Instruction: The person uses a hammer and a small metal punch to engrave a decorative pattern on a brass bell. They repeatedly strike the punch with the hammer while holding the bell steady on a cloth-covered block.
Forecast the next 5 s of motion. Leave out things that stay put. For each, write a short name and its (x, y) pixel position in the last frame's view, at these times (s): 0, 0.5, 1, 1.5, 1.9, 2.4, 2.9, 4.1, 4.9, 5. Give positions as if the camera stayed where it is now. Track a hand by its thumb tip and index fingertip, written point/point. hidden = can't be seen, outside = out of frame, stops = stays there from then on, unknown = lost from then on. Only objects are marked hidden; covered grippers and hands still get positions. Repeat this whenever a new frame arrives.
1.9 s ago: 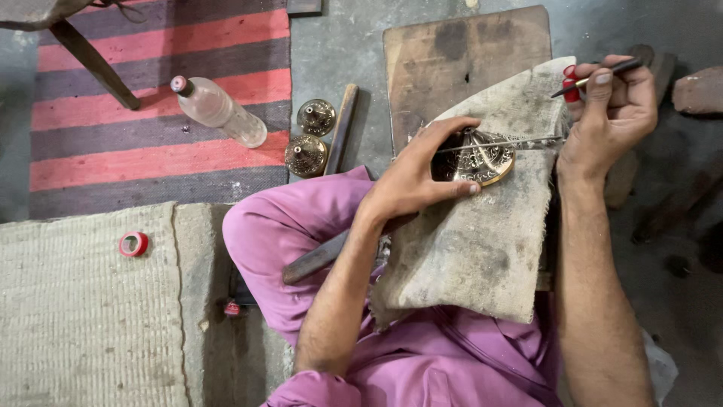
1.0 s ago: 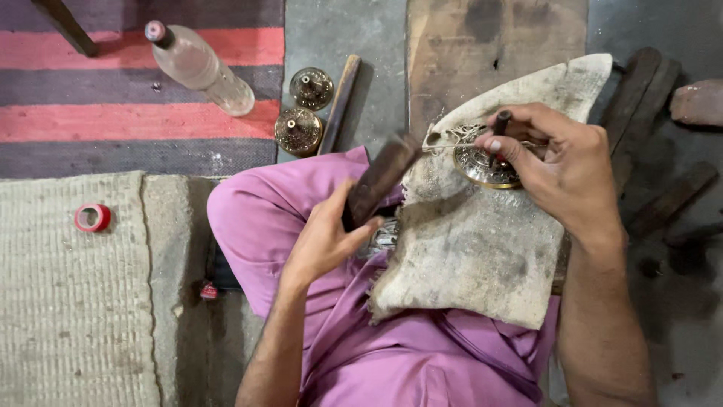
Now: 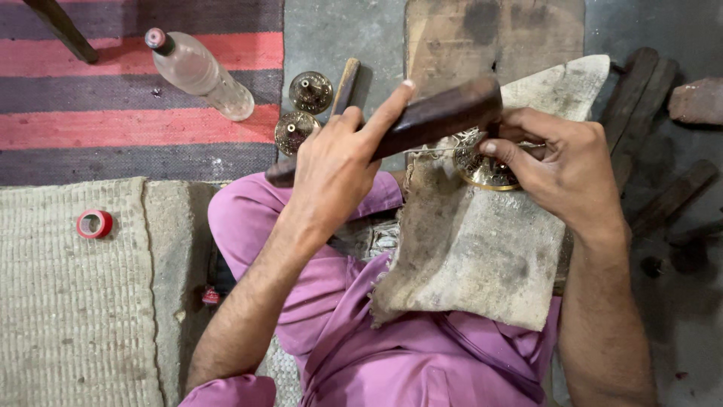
dark wooden mallet stick: (390, 131) (392, 130) (392, 129) (395, 128) (399, 129) (399, 129) (397, 130) (404, 111) (401, 122) (406, 112)
left hand: (371, 151)/(401, 84) (371, 149)/(400, 87) (371, 150)/(400, 86) (372, 145)/(401, 84) (376, 146)/(407, 86) (374, 144)/(403, 86) (369, 147)/(401, 86) (387, 144)/(391, 62) (363, 141)/(401, 77) (375, 142)/(401, 57)

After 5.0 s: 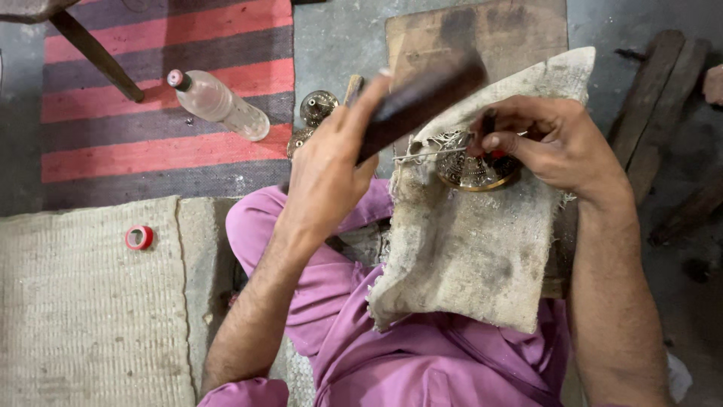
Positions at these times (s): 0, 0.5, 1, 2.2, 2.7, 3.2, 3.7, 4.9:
dark wooden mallet stick: (381, 123) (384, 114) (389, 116) (331, 261) (331, 261) (331, 261) (355, 250) (356, 141)
small metal punch: (486, 130) (490, 127) (493, 128) (577, 62) (579, 64) (609, 70) (490, 142) (493, 137)
left hand: (371, 152)/(382, 73) (378, 137)/(381, 56) (379, 143)/(385, 62) (449, 177)/(418, 112) (473, 192)/(484, 113) (467, 190)/(463, 116) (375, 269)/(372, 240) (372, 159)/(396, 90)
right hand: (492, 141)/(479, 121) (495, 140)/(482, 121) (495, 139)/(484, 120) (579, 50)/(584, 40) (584, 48)/(588, 40) (604, 61)/(608, 59) (483, 152)/(482, 127) (487, 149)/(488, 121)

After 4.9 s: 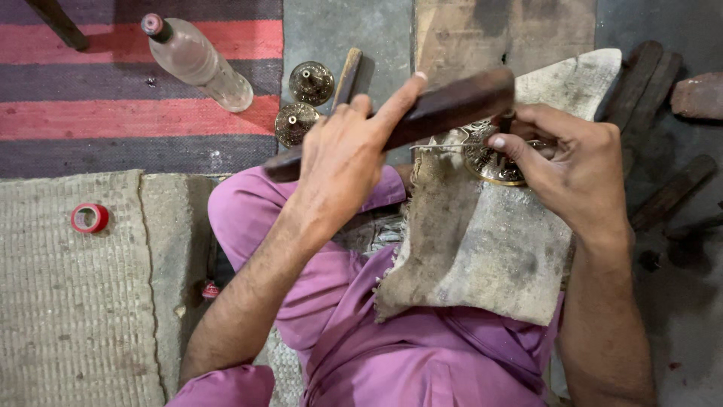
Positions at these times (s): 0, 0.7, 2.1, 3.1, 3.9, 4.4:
dark wooden mallet stick: (398, 122) (408, 118) (405, 108) (415, 107) (418, 119) (421, 116)
left hand: (376, 142)/(419, 69) (383, 139)/(412, 63) (382, 144)/(397, 65) (385, 140)/(407, 72) (373, 139)/(417, 74) (376, 133)/(416, 69)
right hand: (497, 141)/(501, 112) (503, 137)/(500, 116) (499, 139)/(496, 112) (497, 140)/(494, 115) (493, 144)/(490, 124) (494, 143)/(489, 125)

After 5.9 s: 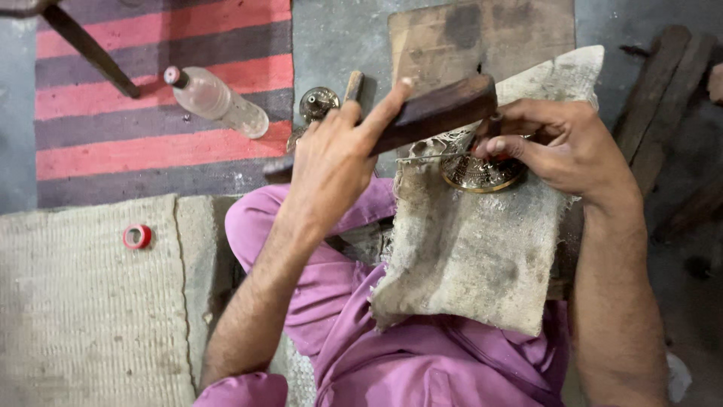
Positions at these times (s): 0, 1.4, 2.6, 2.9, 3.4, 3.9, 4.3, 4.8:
dark wooden mallet stick: (391, 127) (361, 227) (354, 244) (368, 236) (369, 214) (376, 165) (383, 135) (387, 133)
small metal punch: (493, 132) (583, 77) (598, 67) (609, 72) (493, 124) stops
left hand: (369, 151)/(400, 86) (369, 247)/(376, 194) (479, 187)/(498, 104) (406, 200)/(387, 147) (384, 233)/(364, 206) (392, 185)/(370, 154) (377, 149)/(389, 91) (379, 150)/(392, 80)
right hand: (495, 147)/(486, 125) (588, 69)/(583, 67) (605, 52)/(603, 55) (608, 63)/(612, 49) (483, 134)/(488, 112) (491, 128)/(487, 112) (492, 132)/(490, 117) (488, 135)/(490, 113)

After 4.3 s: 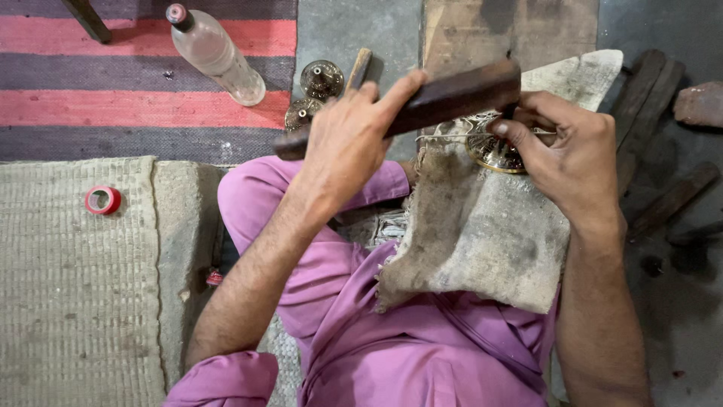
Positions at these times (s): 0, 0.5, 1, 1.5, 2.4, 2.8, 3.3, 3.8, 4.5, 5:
dark wooden mallet stick: (404, 111) (409, 110) (406, 110) (406, 111) (405, 103) (404, 105) (408, 100) (406, 97) (408, 99) (414, 99)
left hand: (388, 128)/(413, 67) (388, 130)/(418, 56) (386, 127)/(415, 61) (384, 129)/(417, 65) (394, 128)/(412, 54) (388, 131)/(411, 56) (390, 132)/(410, 54) (389, 134)/(408, 53) (384, 127)/(416, 58) (388, 127)/(421, 55)

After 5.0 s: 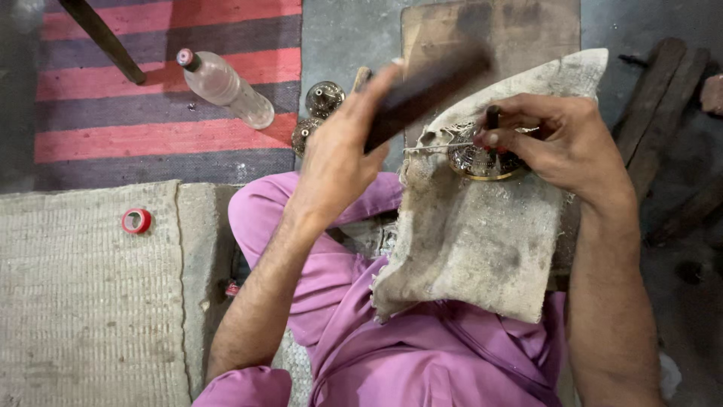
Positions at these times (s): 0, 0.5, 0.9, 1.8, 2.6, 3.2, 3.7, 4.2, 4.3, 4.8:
dark wooden mallet stick: (387, 116) (392, 114) (402, 118) (402, 109) (357, 220) (350, 229) (350, 229) (360, 209) (365, 193) (370, 147)
small metal punch: (491, 127) (490, 128) (491, 127) (493, 127) (566, 82) (609, 74) (525, 125) (492, 133) stops
left hand: (381, 142)/(401, 73) (380, 139)/(406, 73) (379, 140)/(407, 78) (383, 135)/(402, 67) (382, 233)/(380, 177) (509, 185)/(494, 109) (455, 192)/(446, 124) (377, 232)/(370, 194) (384, 216)/(370, 178) (391, 172)/(381, 120)
right hand: (492, 136)/(485, 115) (491, 138)/(487, 116) (492, 136)/(486, 116) (494, 142)/(486, 124) (574, 74)/(573, 67) (619, 69)/(618, 66) (521, 128)/(521, 105) (483, 140)/(484, 117) (486, 141)/(487, 119) (492, 139)/(491, 117)

